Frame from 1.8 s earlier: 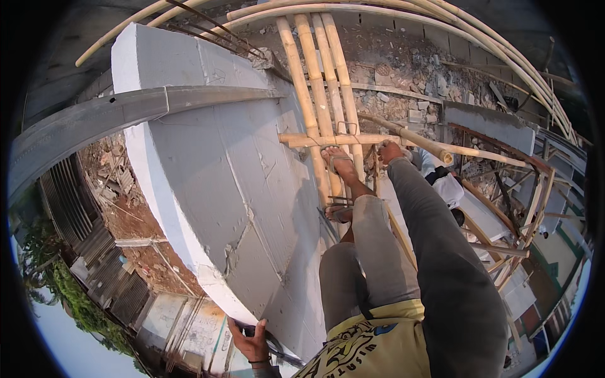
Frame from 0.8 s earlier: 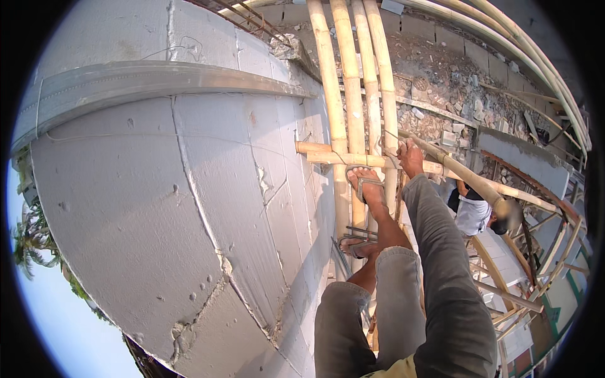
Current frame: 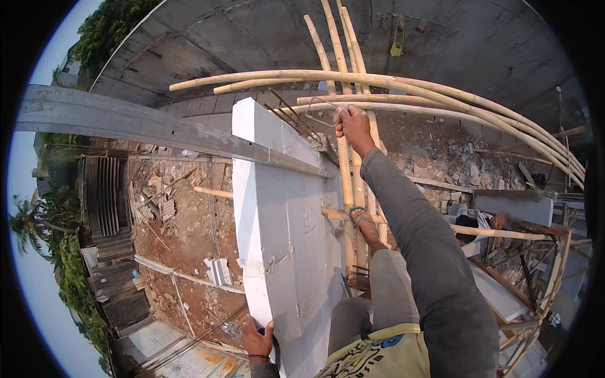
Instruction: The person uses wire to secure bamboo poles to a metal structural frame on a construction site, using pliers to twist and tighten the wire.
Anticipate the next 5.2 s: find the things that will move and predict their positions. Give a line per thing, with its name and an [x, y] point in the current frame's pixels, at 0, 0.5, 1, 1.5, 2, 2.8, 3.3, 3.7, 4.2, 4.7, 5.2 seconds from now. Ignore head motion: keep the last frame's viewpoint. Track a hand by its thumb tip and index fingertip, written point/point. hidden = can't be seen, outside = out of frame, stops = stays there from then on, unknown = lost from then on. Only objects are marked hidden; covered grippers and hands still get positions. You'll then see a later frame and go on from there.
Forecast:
square steel rebar stirrup: [321, 112] [271, 97] [277, 98] [270, 100] [267, 106] [268, 104] [268, 102] [269, 105] [271, 109] [285, 112] [289, 110]
left hand: [272, 324]/[251, 318] [195, 263]/[203, 258] [224, 131]/[227, 135] [227, 128]/[230, 134] [236, 123]/[238, 129] [255, 107]/[254, 114] [255, 108]/[253, 111] [259, 113]/[257, 113] [260, 115]/[258, 116] [260, 117]/[260, 119] [250, 122]/[250, 124]
right hand: [339, 108]/[337, 118] [281, 88]/[281, 98] [280, 95]/[281, 103] [277, 98]/[278, 105] [278, 101]/[276, 105] [279, 104]/[276, 106] [279, 101]/[277, 103] [279, 104]/[276, 103] [283, 111]/[282, 108] [286, 109]/[284, 109] [288, 107]/[288, 107]

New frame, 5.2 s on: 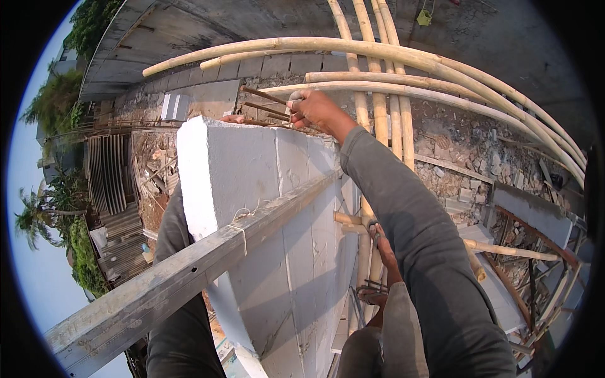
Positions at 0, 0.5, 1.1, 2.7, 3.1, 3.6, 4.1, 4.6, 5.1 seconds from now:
left hand: [230, 129]/[232, 130] [160, 244]/[154, 231] outside outside outside outside stops
right hand: [288, 103]/[289, 102] [419, 267]/[417, 267] [379, 320]/[379, 313] outside [263, 368]/[265, 362] [256, 365]/[262, 362] [261, 365]/[264, 366] stops

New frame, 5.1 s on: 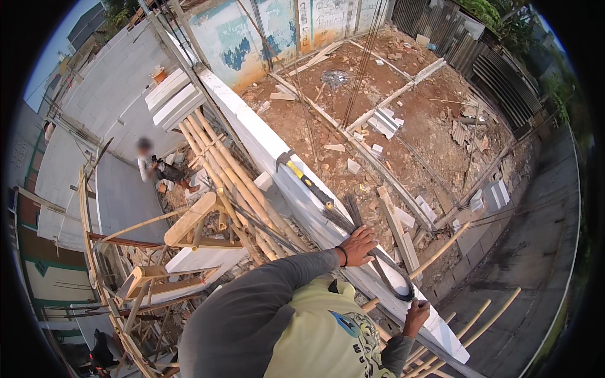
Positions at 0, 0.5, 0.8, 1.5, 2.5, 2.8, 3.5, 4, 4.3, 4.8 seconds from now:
looped bundle of tie wire: [376, 257] [377, 259] [375, 261] [368, 252] [370, 251] [365, 237] [365, 240] [360, 244] stops
thin strand of tie wire: hidden hidden hidden hidden hidden hidden hidden hidden [419, 307] [426, 373]
left hand: [370, 259]/[376, 243] [371, 258]/[376, 242] [369, 262]/[373, 246] [368, 259]/[373, 243] [367, 256]/[374, 241] [364, 248]/[371, 233] [365, 249]/[373, 236] [364, 255]/[371, 241] stops
right hand: [415, 298]/[416, 305] [412, 297]/[411, 302] [415, 302]/[413, 304] [412, 301]/[409, 304] [411, 301]/[413, 300] [415, 293]/[417, 294] [414, 298]/[410, 298] [408, 301]/[410, 303] [426, 313]/[427, 312] outside

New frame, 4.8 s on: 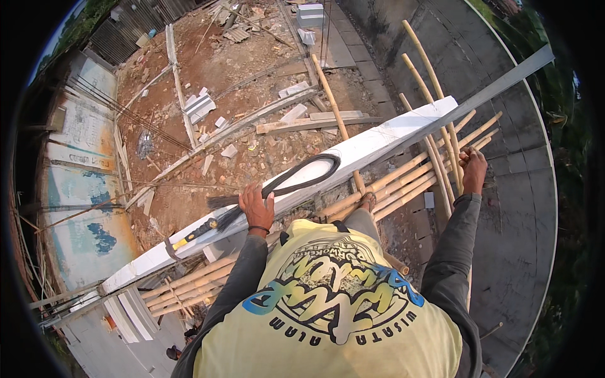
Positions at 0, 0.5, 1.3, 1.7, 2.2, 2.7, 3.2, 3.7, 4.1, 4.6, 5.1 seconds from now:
thin strand of tie wire: [444, 156] [373, 164] [352, 170] [372, 171] [401, 156] [286, 134] [213, 252] [201, 271] [218, 271] [227, 216] [335, 177]
left hand: [273, 195]/[261, 184] [350, 119]/[363, 121] [315, 102]/[329, 127] [325, 105]/[341, 127] [258, 69]/[274, 87] [179, 115]/[191, 136] [129, 263]/[142, 272] [129, 284]/[142, 290] [146, 288]/[159, 295] [137, 218]/[147, 229] [281, 114]/[299, 121]
right hand: [474, 150]/[468, 146] [386, 180]/[380, 174] [353, 194]/[353, 171] [381, 189]/[377, 185] [450, 200]/[434, 200] [387, 153]/[375, 151] [270, 220]/[275, 220] [260, 261]/[270, 257] [274, 235]/[282, 234] [303, 191]/[308, 196] [360, 197]/[347, 207]

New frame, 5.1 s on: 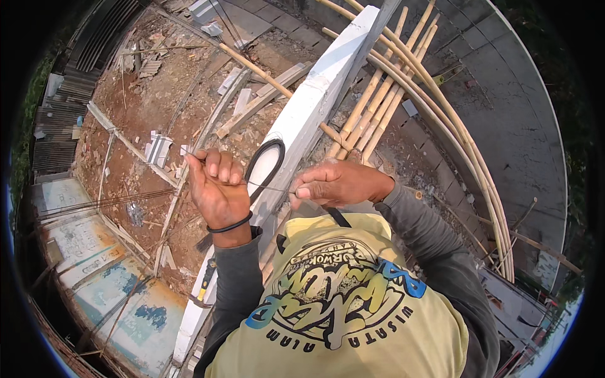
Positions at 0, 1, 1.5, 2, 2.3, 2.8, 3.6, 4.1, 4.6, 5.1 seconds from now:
thin strand of tie wire: [265, 187] hidden hidden [210, 167] [301, 112] hidden hidden hidden [389, 120] [397, 83]
metal pincer pliers: hidden [317, 200] [315, 199] [340, 168] [399, 194] [381, 208] [397, 183] [404, 180] [414, 129] [426, 117]
left hand: [179, 159]/[197, 155] [223, 163]/[217, 171] [216, 169]/[206, 173] [209, 163]/[201, 166] [283, 158]/[276, 172] [309, 212]/[293, 213] [347, 166]/[334, 165] [352, 146]/[339, 145] [389, 120]/[382, 119] [389, 84]/[383, 87]
right hand: [302, 194]/[298, 206] [327, 203]/[324, 205] [329, 194]/[327, 196] [336, 171]/[335, 172] [390, 201]/[395, 200] [378, 219]/[385, 216] [398, 196]/[398, 196] [408, 197]/[406, 197] [412, 132]/[415, 128] [418, 117]/[421, 122]

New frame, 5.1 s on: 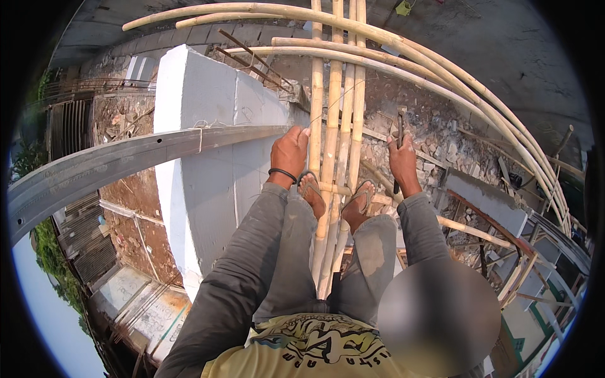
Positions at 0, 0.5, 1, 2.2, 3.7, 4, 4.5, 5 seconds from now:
thin strand of tie wire: [320, 113] [325, 96] [320, 97] [320, 75] hidden hidden [292, 75] [285, 68]
metal pincer pliers: [400, 130] [329, 142] stops
left hand: [306, 130]/[300, 138] [311, 107]/[306, 111] [311, 99]/[308, 103] [312, 69]/[315, 71] [337, 176]/[345, 173] [344, 169]/[353, 165] [288, 79]/[291, 79] [286, 78]/[285, 74]
right hand: [385, 141]/[395, 139] [339, 147]/[338, 141] [335, 104]/[334, 94] [327, 83]/[325, 82] [334, 73]/[328, 69] [329, 74]/[323, 72] [313, 67]/[310, 65] [295, 51]/[292, 51]

